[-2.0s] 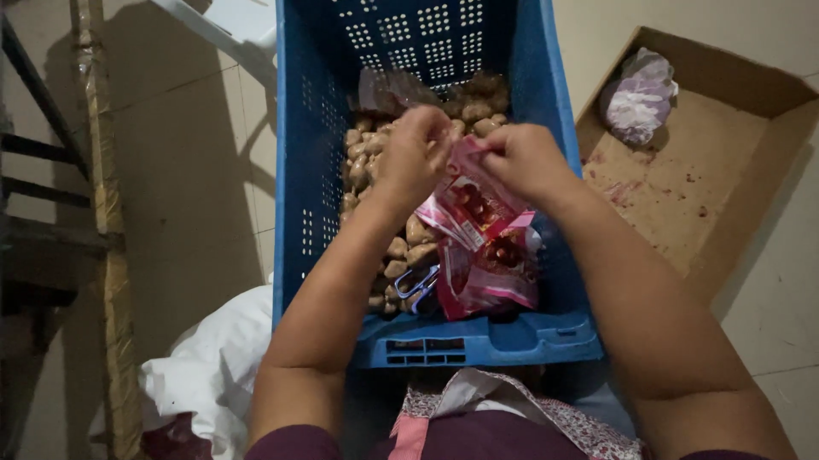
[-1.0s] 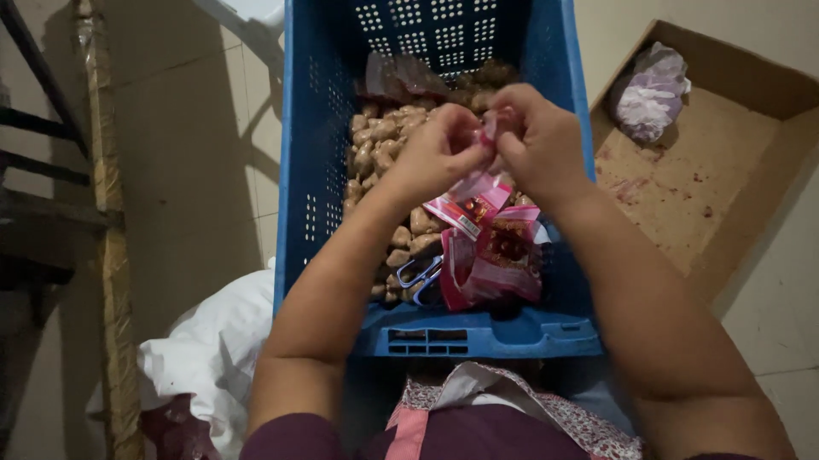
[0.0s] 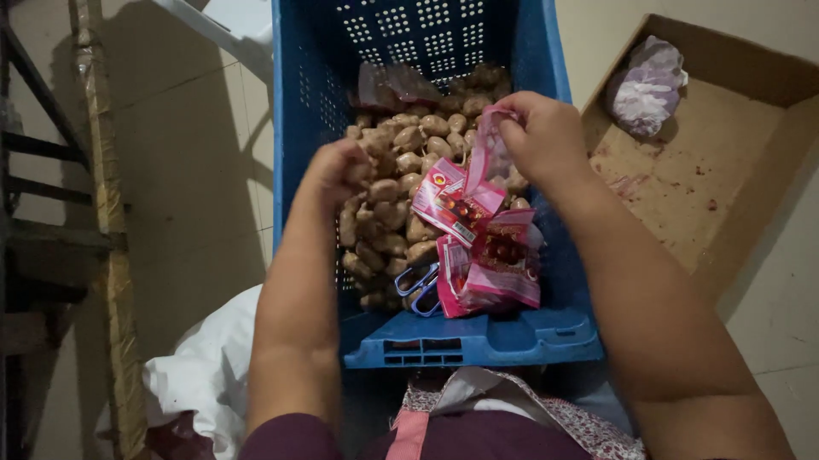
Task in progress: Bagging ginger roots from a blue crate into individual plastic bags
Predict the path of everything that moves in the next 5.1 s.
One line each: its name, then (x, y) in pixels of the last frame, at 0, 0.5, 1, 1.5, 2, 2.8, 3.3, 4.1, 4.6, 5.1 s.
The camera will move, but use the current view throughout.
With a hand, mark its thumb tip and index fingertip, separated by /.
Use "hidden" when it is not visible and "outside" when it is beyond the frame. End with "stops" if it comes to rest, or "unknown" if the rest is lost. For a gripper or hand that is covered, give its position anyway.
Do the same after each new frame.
pink and clear plastic bag: (486, 151) (489, 149) (493, 156) (492, 170) (491, 179) (481, 138) (480, 134) (467, 101) (461, 103) (475, 110)
bunch of linked brown pieces: (369, 160) (407, 138) (436, 162) (442, 163) (457, 174) (472, 170) (476, 182) (468, 116) (466, 112) (471, 121)
left hand: (365, 160)/(367, 152) (385, 126)/(386, 124) (428, 138)/(421, 140) (442, 144)/(434, 146) (467, 153)/(458, 158) (500, 164)/(494, 161) (495, 151)/(489, 156) (480, 159)/(468, 138) (469, 142)/(460, 116) (449, 100)/(447, 114)
right hand: (502, 117)/(493, 108) (510, 123)/(488, 110) (500, 130)/(482, 119) (478, 129)/(480, 131) (469, 138)/(470, 139) (475, 133)/(471, 131) (482, 124)/(476, 128) (470, 122)/(470, 108) (458, 143)/(469, 94) (489, 87)/(477, 98)

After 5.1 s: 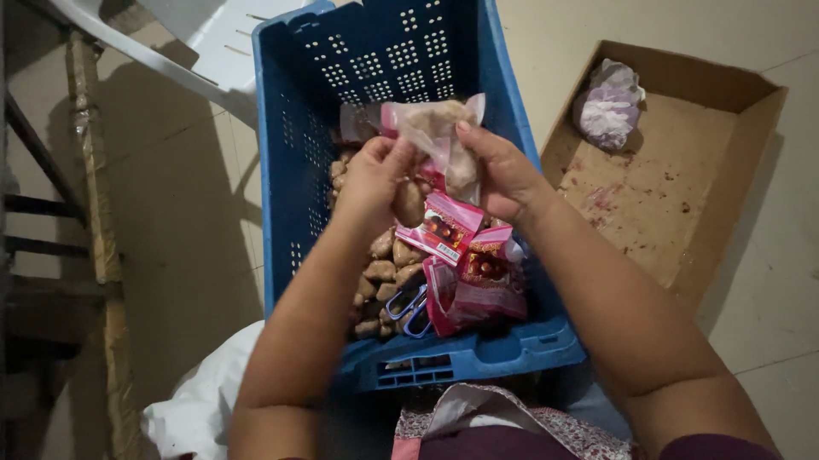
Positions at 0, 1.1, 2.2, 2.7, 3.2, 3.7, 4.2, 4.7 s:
pink and clear plastic bag: (438, 141) (438, 147) (449, 139) (447, 145) (452, 135) (448, 145) (463, 142) (454, 144)
bunch of linked brown pieces: (435, 151) (442, 153) (451, 145) (450, 147) (453, 137) (447, 146) (459, 145) (449, 146)
left hand: (414, 134)/(414, 146) (422, 190)/(431, 175) (419, 141)/(421, 150) (423, 156)/(422, 154) (436, 135)/(428, 151) (436, 157)/(421, 183) (435, 166)/(418, 181) (413, 147)/(399, 120)
right hand: (447, 120)/(438, 130) (450, 134)/(435, 135) (462, 124)/(451, 119) (462, 129)/(443, 122) (475, 117)/(445, 111) (473, 120)/(439, 123) (491, 107)/(446, 105) (486, 114)/(448, 111)

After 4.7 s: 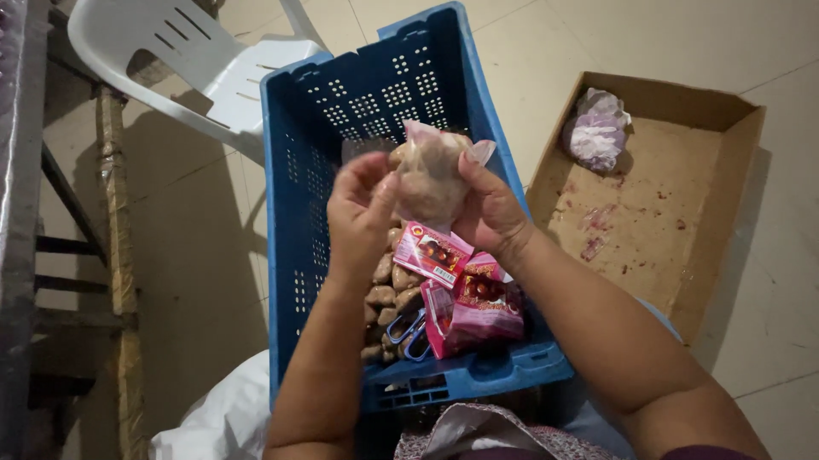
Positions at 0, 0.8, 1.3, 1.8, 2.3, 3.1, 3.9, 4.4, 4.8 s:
pink and clear plastic bag: (435, 174) (428, 190) (427, 197) (435, 177) (410, 191) (437, 213) (416, 163) (437, 161) (437, 171)
bunch of linked brown pieces: (431, 176) (430, 188) (427, 194) (436, 179) (412, 193) (437, 220) (418, 170) (441, 170) (440, 179)
left hand: (397, 178)/(384, 155) (418, 195)/(416, 196) (415, 192)/(407, 179) (406, 192)/(402, 178) (377, 197)/(373, 183) (420, 203)/(404, 208) (415, 184)/(390, 159) (431, 192)/(395, 151) (417, 200)/(411, 176)
right hand: (463, 146)/(430, 145) (416, 183)/(418, 167) (409, 220)/(409, 191) (439, 163)/(437, 155) (473, 144)/(419, 167) (446, 169)/(456, 188) (434, 168)/(422, 169) (463, 146)/(438, 147) (457, 156)/(437, 155)

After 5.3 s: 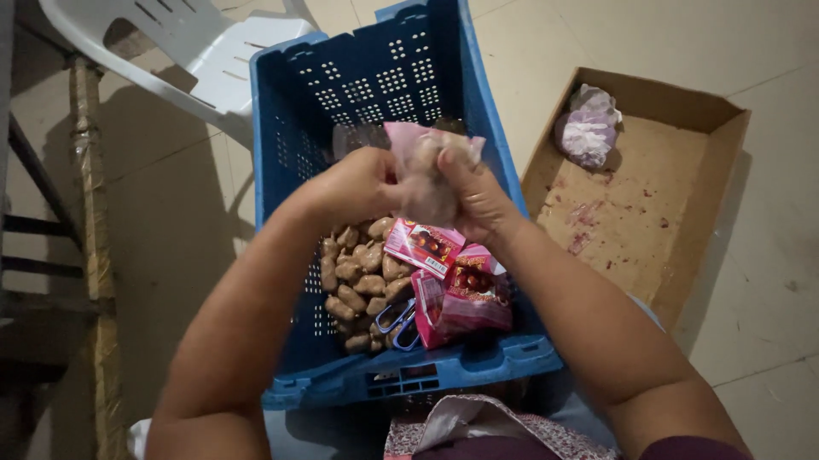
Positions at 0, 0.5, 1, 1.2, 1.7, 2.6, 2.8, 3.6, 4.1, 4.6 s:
pink and clear plastic bag: (430, 169) (435, 167) (443, 164) (449, 170) (439, 168) (435, 174) (448, 178) (339, 133) (390, 120) (369, 141)
bunch of linked brown pieces: (431, 175) (437, 174) (446, 172) (450, 178) (442, 177) (442, 183) (451, 187) (342, 138) (395, 125) hidden
left hand: (419, 203)/(408, 201) (409, 187)/(403, 174) (433, 153)/(416, 169) (436, 155)/(418, 170) (431, 231)/(410, 213) (443, 153)/(421, 159) (433, 158)/(431, 168) (325, 103)/(322, 125) (368, 96)/(367, 104) (413, 171)/(410, 167)
right hand: (439, 153)/(430, 150) (447, 145)/(430, 144) (439, 155)/(434, 156) (442, 155)/(439, 150) (460, 141)/(439, 149) (455, 148)/(436, 150) (450, 146)/(438, 153) (489, 127)/(472, 128) (483, 132)/(484, 124) (463, 138)/(463, 133)

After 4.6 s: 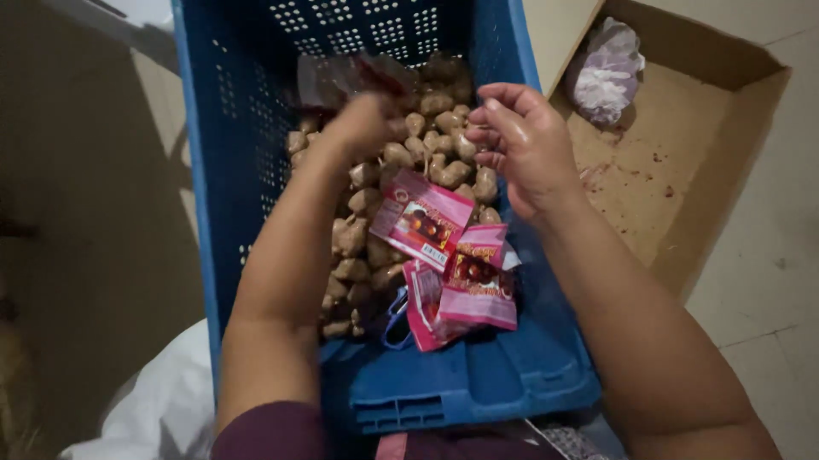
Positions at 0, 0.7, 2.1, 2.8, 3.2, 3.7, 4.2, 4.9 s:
pink printed plastic bag: (422, 221) (399, 191) (423, 208) (411, 202) (419, 237) (460, 292) stops
pink and clear plastic bag: hidden hidden hidden hidden (430, 120) (444, 148) (442, 128) (447, 114)
left hand: (405, 130)/(400, 123) (398, 188)/(397, 173) (386, 166)/(393, 155) (351, 171)/(351, 163) (360, 216)/(402, 194) (425, 174)/(416, 164) (402, 118)/(397, 128) (370, 123)/(357, 134)
right hand: (485, 104)/(485, 95) (423, 201)/(406, 142) (424, 209)/(424, 209) (430, 156)/(436, 170) (469, 110)/(475, 88) (444, 139)/(474, 139) (487, 107)/(507, 111) (475, 102)/(469, 86)

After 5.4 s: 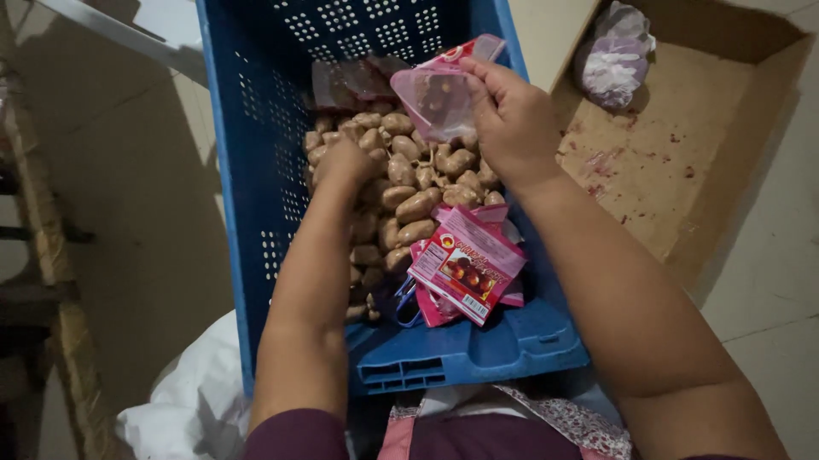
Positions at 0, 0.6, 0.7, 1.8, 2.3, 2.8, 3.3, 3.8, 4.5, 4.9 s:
pink and clear plastic bag: (444, 92) (439, 98) (435, 105) (436, 125) (446, 120) (420, 120) (430, 106) (429, 125) (408, 113) (385, 117)
bunch of linked brown pieces: (358, 153) (306, 154) (287, 159) (393, 191) (383, 168) (400, 199) (407, 185) (420, 205) (409, 143) (393, 137)
left hand: (381, 153)/(350, 138) (286, 138)/(286, 136) (240, 143)/(268, 136) (382, 185)/(378, 172) (374, 198)/(364, 157) (408, 196)/(408, 174) (419, 190)/(407, 156) (416, 197)/(421, 156) (402, 155)/(398, 144) (398, 179)/(379, 144)
right hand: (469, 81)/(465, 61) (462, 83)/(454, 70) (456, 89)/(448, 78) (447, 119)/(439, 104) (446, 120)/(434, 105) (422, 138)/(414, 124) (413, 149)/(395, 128) (416, 159)/(398, 139) (392, 167)/(381, 145) (411, 144)/(398, 96)

